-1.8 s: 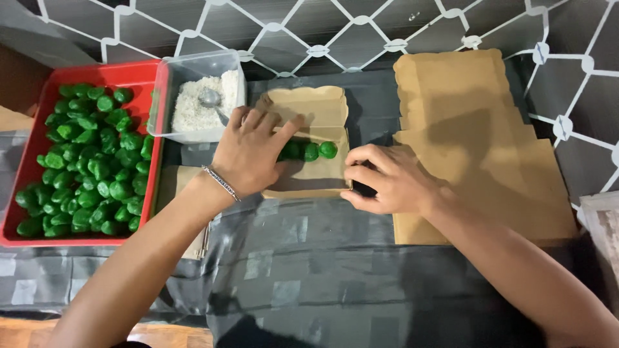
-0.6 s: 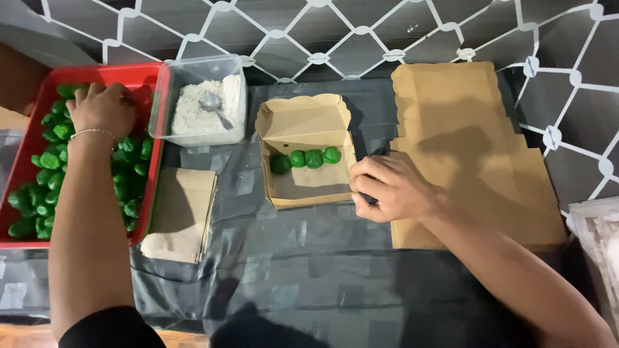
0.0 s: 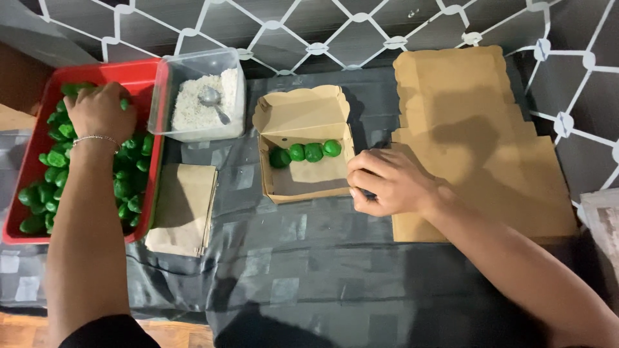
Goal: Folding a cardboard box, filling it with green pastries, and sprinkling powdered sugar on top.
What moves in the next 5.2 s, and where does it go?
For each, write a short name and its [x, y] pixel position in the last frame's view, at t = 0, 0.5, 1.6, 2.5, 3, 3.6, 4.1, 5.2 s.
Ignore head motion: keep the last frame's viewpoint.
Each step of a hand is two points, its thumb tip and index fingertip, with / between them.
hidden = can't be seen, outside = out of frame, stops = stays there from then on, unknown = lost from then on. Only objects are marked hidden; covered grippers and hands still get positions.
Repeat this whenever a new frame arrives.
left hand: [130, 109]/[121, 102] [246, 126]/[256, 121] [283, 174]/[303, 144] [123, 81]/[134, 79] [120, 108]/[118, 112] [299, 172]/[313, 164] [294, 161]/[301, 157] [285, 130]/[284, 127]

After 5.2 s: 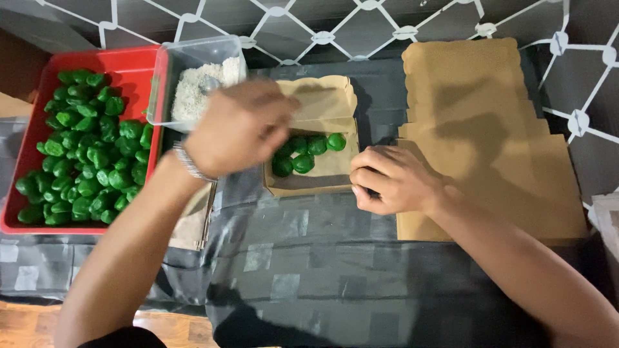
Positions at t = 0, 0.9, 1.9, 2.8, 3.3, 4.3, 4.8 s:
green round pastry: hidden hidden [314, 151] [321, 158] [322, 159] [330, 162] [328, 160]
left hand: [289, 122]/[287, 120] [124, 97]/[99, 98] [320, 160]/[330, 153] [320, 168]/[326, 155] [315, 165]/[318, 151] [324, 168]/[329, 153] [163, 54]/[174, 37]
right hand: [354, 182]/[361, 184] [363, 171]/[364, 177] [358, 181]/[365, 181] stops

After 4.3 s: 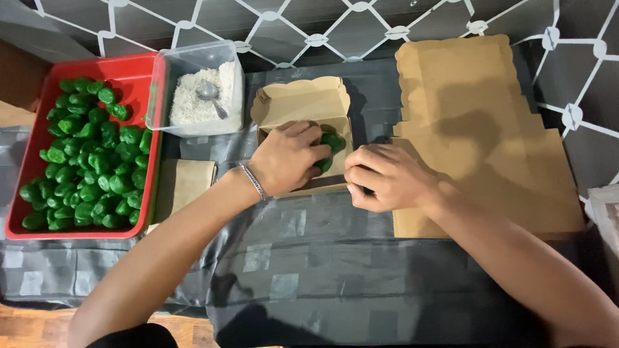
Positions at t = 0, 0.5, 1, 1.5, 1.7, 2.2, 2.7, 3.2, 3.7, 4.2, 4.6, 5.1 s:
green round pastry: hidden hidden hidden [129, 69] [221, 90] [292, 129] [343, 156] stops
metal spoon: [211, 96] [211, 96] [211, 96] [211, 96] [211, 96] [211, 96] [211, 96] [211, 96] [211, 96] [211, 96] [211, 96] [198, 89]
left hand: [320, 170]/[324, 154] [160, 63]/[169, 46] [146, 120]/[146, 119] [125, 83]/[118, 69] [224, 99]/[224, 83] [342, 172]/[349, 140] [338, 164]/[341, 150] [329, 154]/[331, 141] [320, 171]/[323, 151] [295, 148]/[286, 142] [269, 190]/[254, 172] [279, 177]/[272, 160]
right hand: [349, 179]/[359, 181] [350, 177]/[354, 181] [355, 174]/[357, 179] [356, 175]/[358, 180] [351, 177]/[352, 176] [363, 181]/[356, 165] [373, 168]/[357, 163] [370, 167]/[353, 164] [364, 169]/[351, 171] [370, 157]/[355, 155] [282, 135]/[273, 128] [213, 106]/[224, 100]

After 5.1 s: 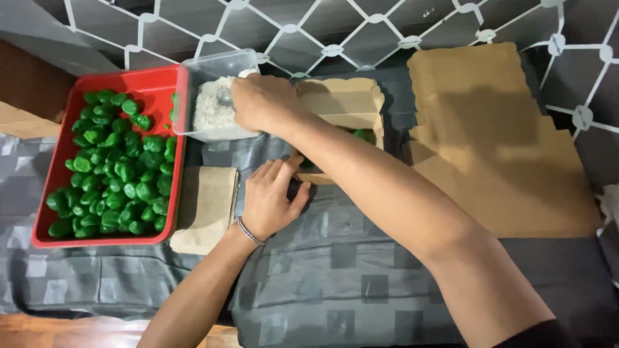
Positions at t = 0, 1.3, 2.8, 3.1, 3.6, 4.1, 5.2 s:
metal spoon: [226, 98] [236, 90] [262, 78] [293, 85] [355, 144] [351, 163] [377, 167]
clear plastic tub of white topping: [217, 97] [225, 102] stops
left hand: [306, 180]/[301, 164] [307, 184]/[300, 163] [307, 182]/[301, 159] [307, 184]/[292, 159] [309, 184]/[283, 153] [312, 185]/[296, 152] [309, 186]/[305, 161]
right hand: [240, 114]/[249, 108] [248, 73]/[259, 85] [299, 59]/[294, 74] [334, 63]/[349, 87] [399, 124]/[391, 136] [386, 152]/[379, 161] [423, 161]/[418, 155]

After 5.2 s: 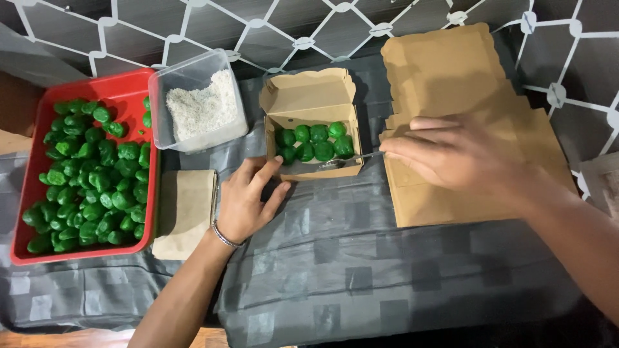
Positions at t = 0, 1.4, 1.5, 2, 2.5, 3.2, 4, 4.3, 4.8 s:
metal spoon: [348, 159] [325, 159] [338, 159] [352, 154] [215, 77] [216, 95] [216, 97] [220, 89] [208, 107]
right hand: [394, 149]/[389, 144] [361, 142]/[364, 157] [385, 137]/[371, 151] [406, 138]/[393, 136] [240, 55]/[253, 77] [247, 70]/[254, 91] [251, 76]/[252, 93] [254, 62]/[253, 87] [232, 82]/[238, 102]

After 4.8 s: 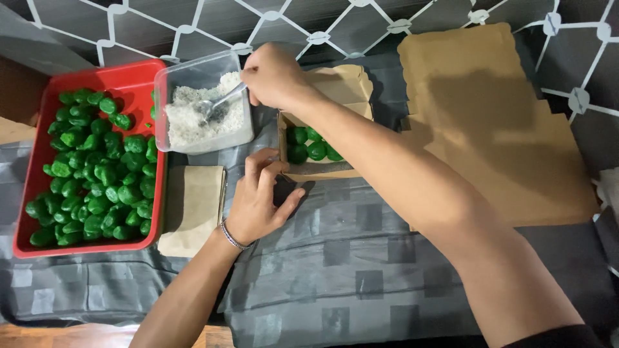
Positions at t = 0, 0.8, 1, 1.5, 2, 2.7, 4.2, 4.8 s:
metal spoon: [221, 101] [232, 88] [236, 85] [310, 85] [345, 147] [367, 155] [249, 94] [221, 119]
left hand: [302, 191]/[284, 165] [301, 190]/[283, 164] [301, 191]/[283, 163] [301, 190]/[284, 166] [300, 187]/[285, 168] [300, 190]/[285, 166] [298, 190]/[279, 163] [294, 183]/[272, 146]
right hand: [245, 75]/[251, 96] [264, 61]/[259, 83] [269, 63]/[268, 83] [353, 56]/[350, 73] [389, 127]/[380, 135] [412, 142]/[405, 143] [289, 81]/[283, 88] [343, 80]/[333, 77]

